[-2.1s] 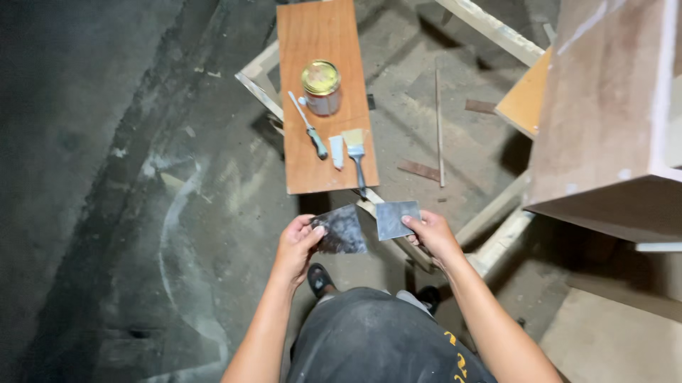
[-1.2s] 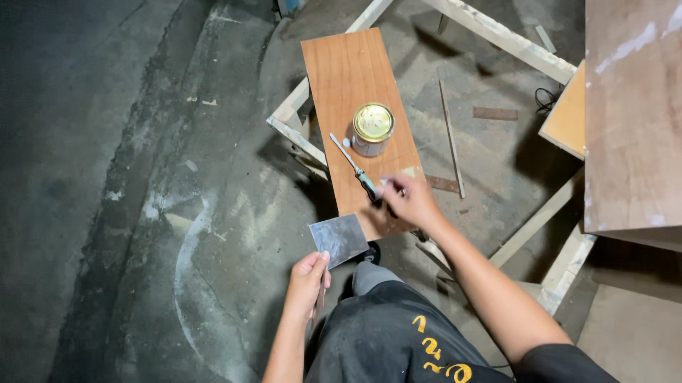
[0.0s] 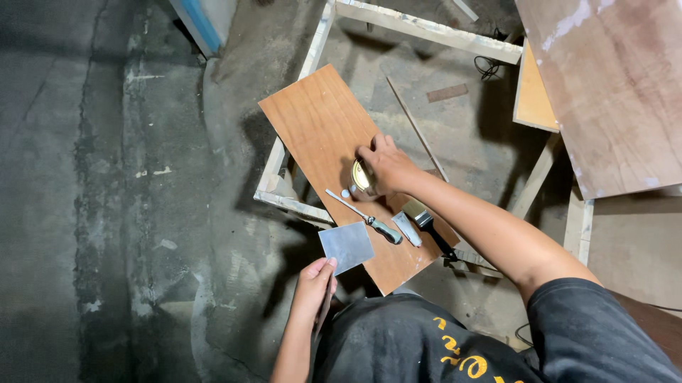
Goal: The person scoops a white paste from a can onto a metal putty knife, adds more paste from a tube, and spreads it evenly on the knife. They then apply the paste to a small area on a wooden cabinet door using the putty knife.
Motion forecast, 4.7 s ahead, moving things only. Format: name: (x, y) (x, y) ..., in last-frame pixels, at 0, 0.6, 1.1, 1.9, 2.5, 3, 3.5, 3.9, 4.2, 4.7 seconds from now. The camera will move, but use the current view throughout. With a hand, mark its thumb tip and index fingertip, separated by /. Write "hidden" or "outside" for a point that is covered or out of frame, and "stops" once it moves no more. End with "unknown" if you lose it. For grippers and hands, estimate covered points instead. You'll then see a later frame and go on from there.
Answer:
small square metal putty scraper: (346, 247) (334, 242) (337, 245) (317, 228) (338, 229) (341, 230) (348, 225) (341, 220) (334, 216) (348, 202)
long dark stained metal scraper: (323, 309) (322, 301) (313, 295) (299, 286) (316, 285) (320, 286) (322, 279) (324, 274) (325, 270) (338, 248)
round gold can lid: (362, 176) (391, 135) (372, 150) stops
green-handled screwdriver: (368, 219) (368, 219) (368, 219) (417, 210) (409, 180) (404, 173) (406, 175) (419, 179) (432, 181) (460, 171)
left hand: (334, 260)/(332, 278) (327, 259)/(324, 271) (329, 263)/(335, 264) (311, 242)/(308, 239) (329, 243)/(330, 233) (333, 242)/(336, 234) (340, 237)/(340, 226) (338, 235)/(338, 228) (341, 229)/(340, 226) (346, 209)/(348, 203)
right hand: (359, 203)/(361, 158) (401, 118)/(386, 131) (394, 137)/(392, 148) (430, 231)/(435, 216) (418, 188)/(426, 172) (408, 175)/(418, 162) (416, 171)/(425, 165) (431, 176)/(442, 168) (452, 178)/(464, 176) (492, 168)/(501, 167)

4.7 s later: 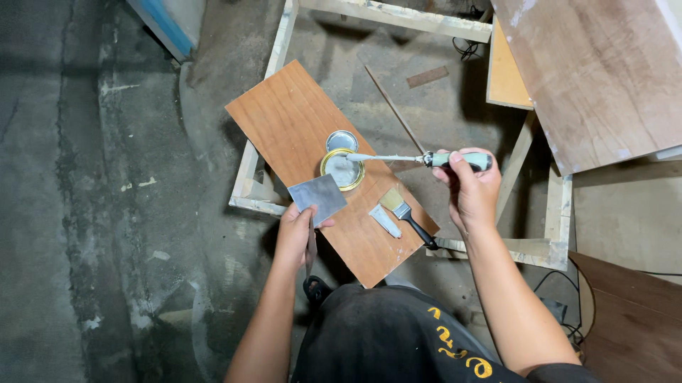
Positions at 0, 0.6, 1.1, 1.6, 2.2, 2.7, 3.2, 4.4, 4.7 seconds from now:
small square metal putty scraper: (318, 199) (331, 208) (325, 207) (334, 208) (347, 205) (345, 208) (349, 211) (359, 212) (358, 213)
long dark stained metal scraper: (311, 247) (322, 258) (321, 257) (327, 260) (331, 263) (329, 267) (334, 268) (341, 267) (340, 271)
green-handled screwdriver: (423, 159) (425, 163) (414, 167) (420, 171) (413, 176) (416, 189) (417, 188) (427, 189) (430, 197)
left hand: (315, 206)/(318, 200) (326, 216)/(322, 210) (322, 218)/(316, 221) (333, 215)/(330, 203) (343, 208)/(346, 206) (338, 213)/(342, 205) (345, 213)/(347, 206) (354, 214)/(358, 205) (353, 216)/(357, 207)
right hand: (454, 153)/(464, 151) (458, 160)/(464, 160) (442, 162)/(449, 164) (452, 164)/(456, 165) (442, 167)/(444, 167) (439, 192)/(430, 178) (437, 193)/(428, 185) (443, 196)/(432, 183) (442, 208)/(430, 188)

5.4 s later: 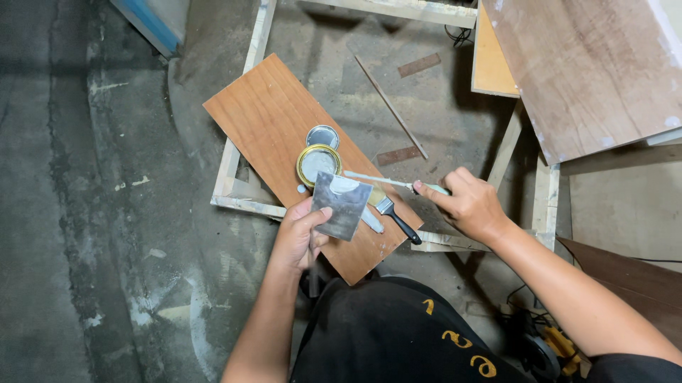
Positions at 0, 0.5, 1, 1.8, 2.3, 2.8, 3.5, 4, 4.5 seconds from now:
small square metal putty scraper: (340, 205) (317, 228) (321, 241) (321, 232) (312, 236) (301, 242) (298, 247) (314, 254) (332, 267)
long dark stained metal scraper: (313, 268) (307, 295) (326, 305) (320, 289) (314, 294) (299, 299) (287, 307) (287, 306) (292, 312)
round gold can lid: (322, 138) (322, 138) (322, 138) (334, 120) (316, 163) (310, 165) (319, 163) stops
green-handled screwdriver: (410, 185) (349, 116) (291, 126) stops
left hand: (332, 210)/(334, 205) (310, 234)/(314, 226) (316, 249)/(318, 240) (314, 238)/(319, 228) (305, 244)/(308, 234) (294, 250)/(297, 244) (292, 253)/(293, 242) (307, 259)/(309, 251) (324, 271)/(327, 264)
right hand: (436, 191)/(422, 188) (361, 126)/(363, 112) (303, 125)/(294, 119) (352, 115)/(348, 113) (338, 172)/(331, 175) (313, 167)/(316, 127) (324, 156)/(324, 140) (372, 211)/(380, 213) (374, 222)/(383, 207)

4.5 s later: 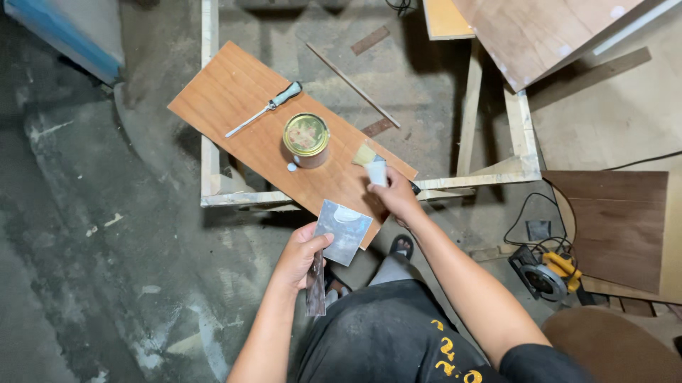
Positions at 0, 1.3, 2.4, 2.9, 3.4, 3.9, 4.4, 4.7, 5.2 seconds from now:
small square metal putty scraper: (343, 232) (512, 212) (528, 216) (541, 215) (562, 216) (561, 221) (554, 220) (550, 218) (548, 217)
long dark stained metal scraper: (315, 285) (470, 256) (487, 258) (493, 254) (513, 260) (512, 266) (505, 266) (501, 265) (498, 263)
small white squeeze tube: (377, 174) (645, 179) (663, 189) outside outside outside outside (677, 190) (670, 188)
left hand: (336, 238)/(337, 231) (508, 217)/(511, 207) (528, 220)/(531, 210) (534, 216)/(539, 209) (555, 223)/(559, 216) (552, 227)/(555, 223) (545, 222)/(548, 219) (541, 219)/(543, 217) (537, 217)/(540, 215)
right hand: (369, 184)/(375, 170) (605, 172)/(587, 167) (596, 185)/(581, 170) (625, 193)/(610, 179) (609, 191)/(598, 181) (603, 194)/(594, 181) (597, 189)/(588, 181) (591, 185)/(584, 178) (587, 184)/(581, 177)

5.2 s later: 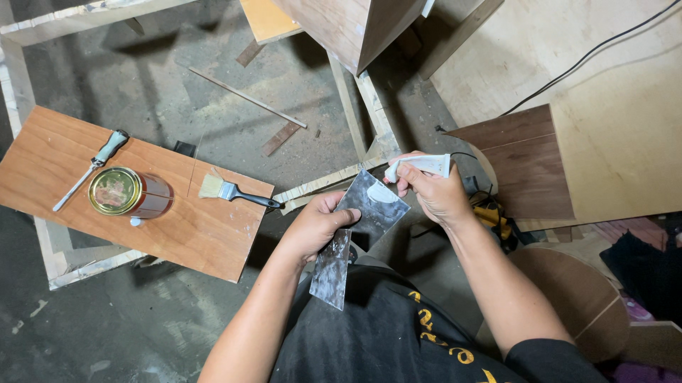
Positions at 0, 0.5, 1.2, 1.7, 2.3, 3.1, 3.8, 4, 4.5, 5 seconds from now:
small white squeeze tube: (419, 166) (416, 167) (413, 169) (417, 170) (418, 173) (416, 172) (414, 175) (414, 175) (413, 178) (414, 182)

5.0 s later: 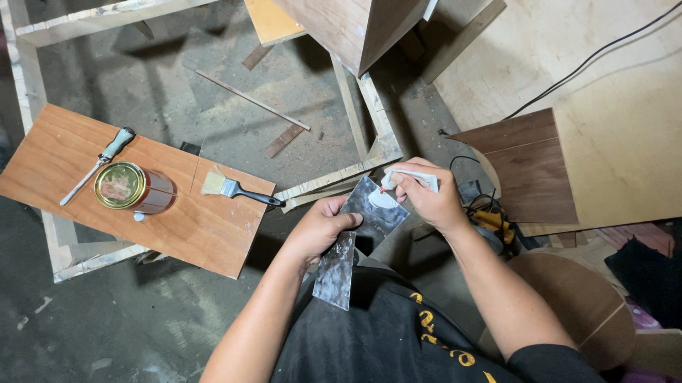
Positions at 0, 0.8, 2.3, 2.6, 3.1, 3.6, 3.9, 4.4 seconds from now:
small square metal putty scraper: (372, 214) (281, 238) (183, 261) (229, 204) (316, 148) (332, 156) (338, 168) (369, 195)
long dark stained metal scraper: (336, 271) (262, 304) (166, 328) (245, 259) (374, 216) (436, 180) (448, 170) (458, 187)
small white squeeze tube: (410, 179) (332, 182) (216, 217) stops
left hand: (363, 219)/(368, 212) (273, 247)/(274, 230) (176, 265)/(180, 251) (222, 207)/(224, 198) (313, 154)/(311, 149) (322, 145)/(323, 148) (328, 154)/(331, 158) (361, 175)/(365, 178)
right hand: (391, 173)/(388, 168) (320, 189)/(323, 180) (247, 224)/(245, 235) (256, 296)/(257, 270) (360, 226)/(348, 224) (454, 196)/(423, 190) (511, 208)/(434, 181) (457, 196)/(460, 179)

